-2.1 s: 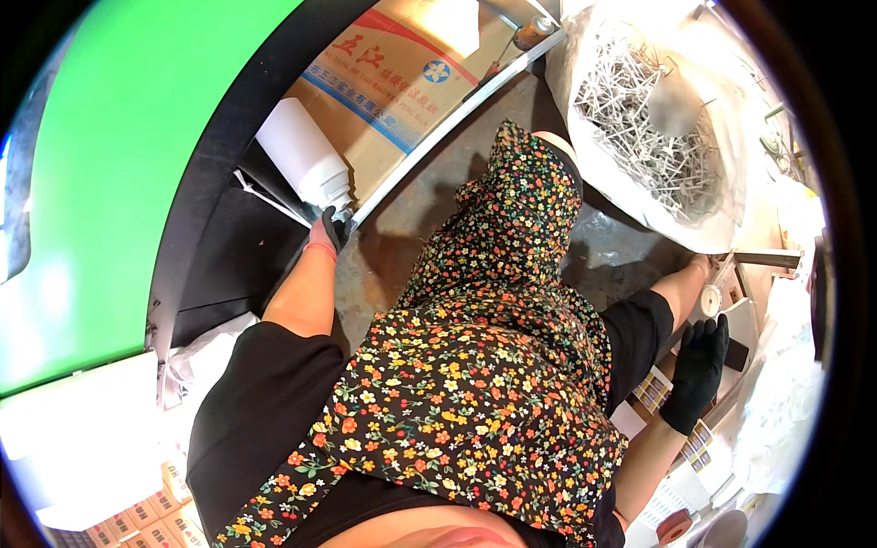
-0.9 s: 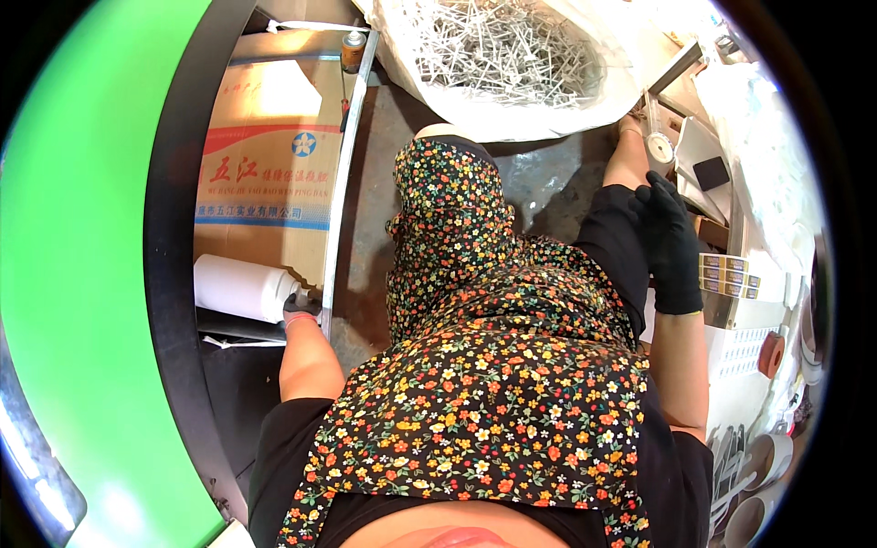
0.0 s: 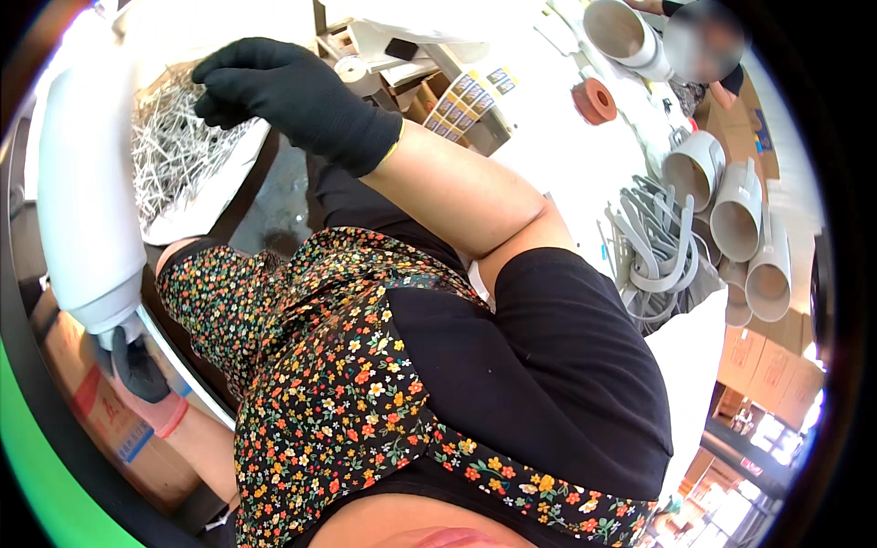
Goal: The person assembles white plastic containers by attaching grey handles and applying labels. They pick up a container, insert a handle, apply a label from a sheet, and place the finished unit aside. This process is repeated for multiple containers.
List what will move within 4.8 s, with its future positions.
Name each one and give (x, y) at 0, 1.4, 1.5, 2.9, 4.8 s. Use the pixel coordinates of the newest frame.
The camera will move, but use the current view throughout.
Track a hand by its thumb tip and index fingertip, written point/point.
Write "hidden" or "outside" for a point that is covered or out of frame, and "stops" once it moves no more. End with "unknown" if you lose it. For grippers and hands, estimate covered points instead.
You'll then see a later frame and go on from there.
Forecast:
white plastic flask shell: (90, 192) (208, 280) (202, 280) (243, 236) (213, 260)
left hand: (110, 335)/(109, 320) (226, 347)/(128, 295) (245, 353)/(144, 303) (229, 273)/(190, 209) (284, 290)/(229, 226)
right hand: (211, 84)/(198, 84) (211, 381)/(203, 365) (226, 380)/(218, 365) outside (285, 285)/(260, 275)

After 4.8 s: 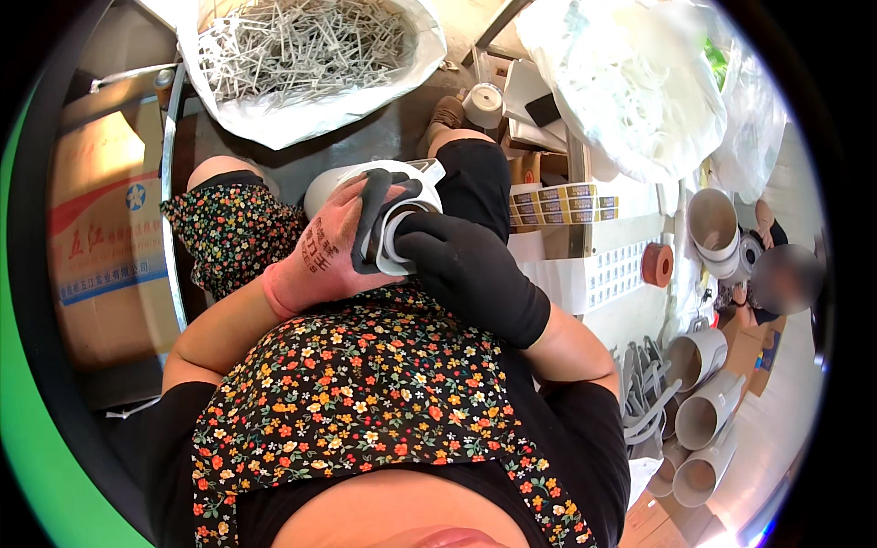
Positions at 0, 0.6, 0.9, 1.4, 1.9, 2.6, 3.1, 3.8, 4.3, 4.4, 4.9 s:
white plastic flask shell: (359, 199) (392, 190) (413, 197) (334, 196) (350, 134) (465, 170) (410, 141) (519, 172) (401, 141) (370, 122) (351, 155)
small white sticker: hidden hidden hidden hidden (590, 276) (528, 133) hidden hidden hidden hidden hidden
left hand: (403, 271)/(408, 186) (417, 293)/(440, 243) (388, 276)/(443, 223) (304, 129)/(308, 135) (274, 10)/(295, 16) (361, 71)/(396, 21) (259, 39)/(268, 15) (468, 86)/(498, 51) outside outside outside
right hand: (417, 271)/(403, 249) (433, 281)/(428, 275) (410, 279)/(406, 267) (515, 264)/(523, 247) (584, 281)/(593, 281) (535, 137)/(569, 24) (530, 141)/(540, 104) (550, 177)/(554, 158) (604, 198)/(610, 193) (602, 196)/(609, 191) (608, 197)/(617, 193)

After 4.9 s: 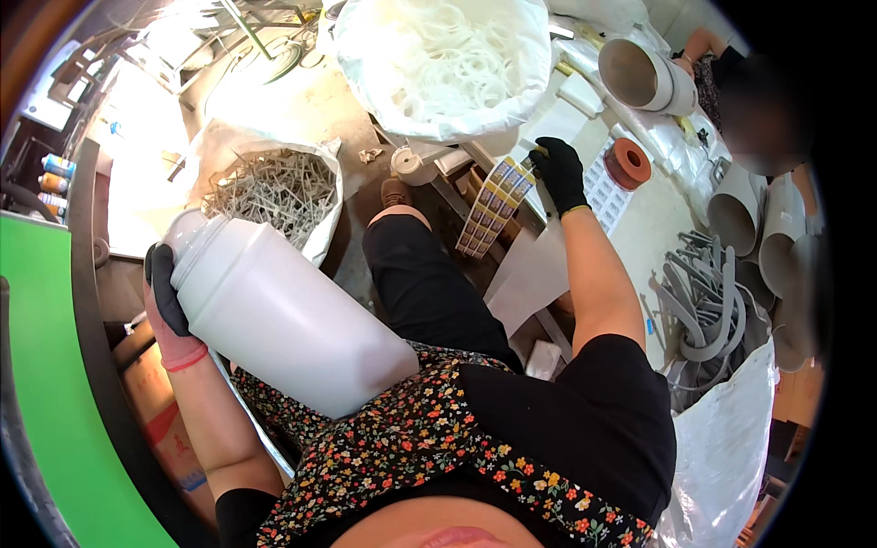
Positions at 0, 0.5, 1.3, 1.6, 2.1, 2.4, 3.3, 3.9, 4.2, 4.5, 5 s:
white plastic flask shell: (285, 312) (280, 312) (253, 356) (243, 360) (256, 313) (277, 282) (277, 301) (277, 308) (295, 321) (288, 323) (247, 353)
grey curved plastic handle: hidden hidden hidden hidden hidden hidden (725, 229) (694, 176) (492, 102) (258, 343) (314, 117)
gold and blue brand label: (532, 163) (470, 194) (253, 326) (254, 329) hidden hidden hidden hidden hidden hidden hidden
left hand: (159, 247)/(185, 225) (173, 245)/(177, 228) (205, 304)/(159, 257) (235, 351)/(165, 268) (98, 316)/(110, 271) (171, 295)/(144, 254) (196, 321)/(160, 276) (220, 338)/(174, 290) (280, 366)/(210, 289) (303, 383)/(234, 323) (255, 400)/(178, 354)
right hand: (536, 153)/(540, 141) (541, 163)/(543, 163) (270, 306)/(264, 297) (283, 286)/(286, 266) (311, 290)/(305, 245) (435, 267)/(431, 229) (681, 196)/(685, 183) (730, 190)/(734, 177) (532, 184)/(537, 126) (324, 367)/(277, 353) (316, 140)/(303, 128)

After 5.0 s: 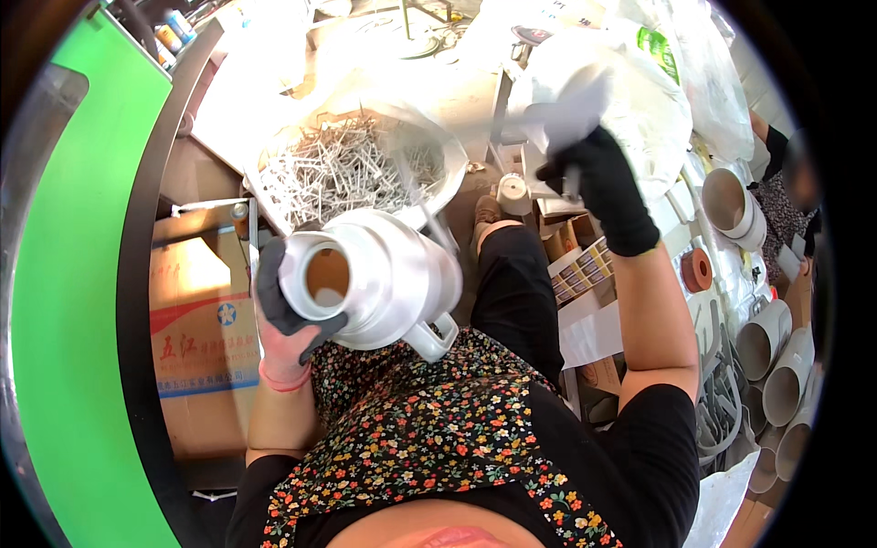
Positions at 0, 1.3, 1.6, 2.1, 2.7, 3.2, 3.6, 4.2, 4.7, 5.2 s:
white plastic flask shell: (381, 278) (478, 303) (470, 321) (415, 362) (479, 302) (722, 220) (758, 280) hidden hidden hidden
white plastic flask shell: hidden hidden hidden hidden hidden hidden hidden (204, 437) (210, 440) (216, 395)
grey curved plastic handle: (548, 116) (424, 86) (434, 123) (406, 126) (237, 139) hidden hidden hidden hidden hidden
grey plastic sprue: hidden hidden hidden hidden hidden hidden hidden (255, 448) (278, 458) (280, 426)
left hand: (359, 331)/(293, 243) (436, 354)/(426, 316) (357, 247)/(336, 205) (376, 248)/(386, 225) (378, 209)/(390, 179) (463, 238)/(489, 246) (349, 239)/(374, 226) (264, 394)/(272, 391) (247, 441)/(229, 449) (227, 401)/(222, 392)
right hand: (545, 134)/(528, 118) (487, 217)/(474, 190) (517, 231)/(488, 228) (509, 247)/(478, 242) (583, 213)/(577, 184) (732, 313)/(722, 279) (760, 280)/(757, 264) (500, 225)/(485, 218) (447, 290)/(442, 293) (438, 292)/(432, 289)

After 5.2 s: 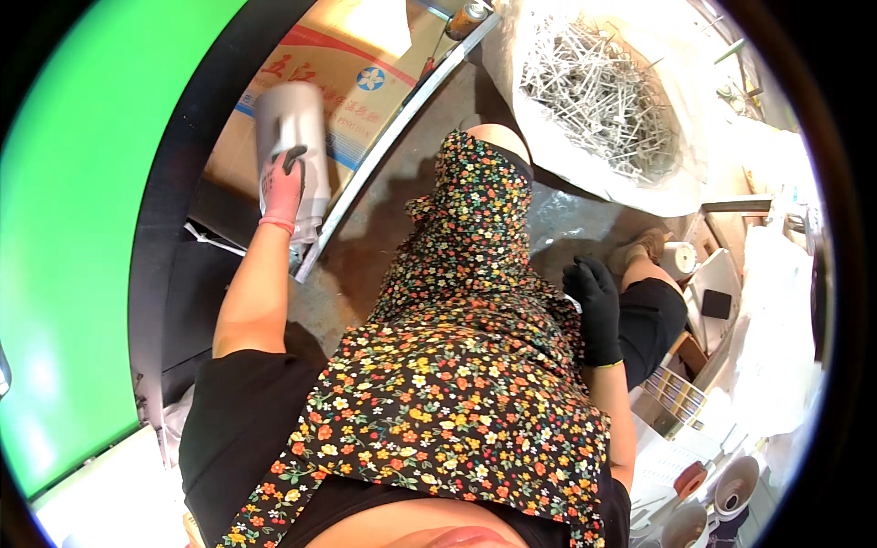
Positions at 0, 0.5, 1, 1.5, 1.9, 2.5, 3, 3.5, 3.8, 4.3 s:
white plastic flask shell: (292, 151) (687, 285) (604, 251) (587, 303) (594, 301) (622, 320) (651, 333) (752, 175) (708, 193) (641, 308)
translucent white sealing ring: hidden hidden hidden hidden hidden hidden hidden hidden (745, 320) (670, 292)
grey plastic sprue: (327, 226) (402, 189) (583, 128) (600, 284) (573, 291) hidden hidden hidden hidden hidden
left hand: (296, 163)/(299, 150) (616, 240)/(731, 278) (557, 255)/(581, 46) (579, 313)/(620, 250) (561, 315)/(600, 260) (557, 327)/(606, 289) (582, 331)/(637, 291) (683, 195)/(736, 94) (630, 223)/(649, 108) (575, 315)/(630, 234)
right hand: (579, 269)/(575, 258) (741, 307)/(774, 267) (662, 289)/(683, 270) (569, 327)/(589, 288) (536, 324)/(557, 293) (549, 321)/(550, 303) (570, 323)/(574, 305) (742, 307)/(748, 312) (746, 332)/(755, 328) (663, 301)/(684, 298)

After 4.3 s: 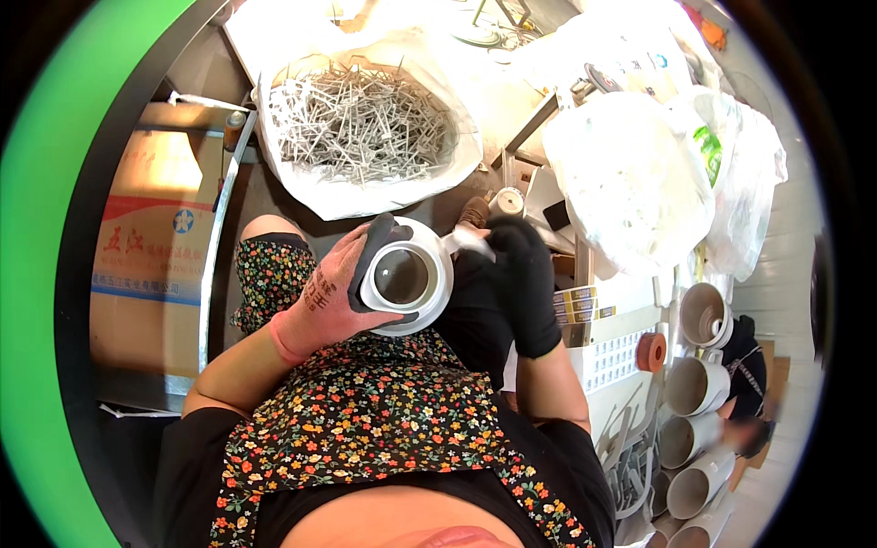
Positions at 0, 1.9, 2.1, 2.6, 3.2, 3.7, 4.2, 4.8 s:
white plastic flask shell: (407, 277) (438, 294) (405, 281) (357, 215) (404, 217) (441, 235) (448, 204) (602, 382)
small white sticker: hidden hidden hidden (584, 382) (612, 325) (524, 171) hidden hidden
left hand: (401, 314)/(398, 227) (442, 243)/(462, 197) (388, 192)/(387, 174) (353, 102)/(373, 116) (365, 71)/(387, 71) (412, 63)/(433, 66) (387, 87)/(391, 74) (523, 450)/(615, 381)
right hand: (471, 253)/(489, 238) (451, 363)/(450, 358) (462, 367)/(462, 361) (576, 388)/(588, 386) (607, 335)/(614, 330) (522, 174)/(544, 104) (505, 208)/(510, 170) (446, 255)/(439, 229)

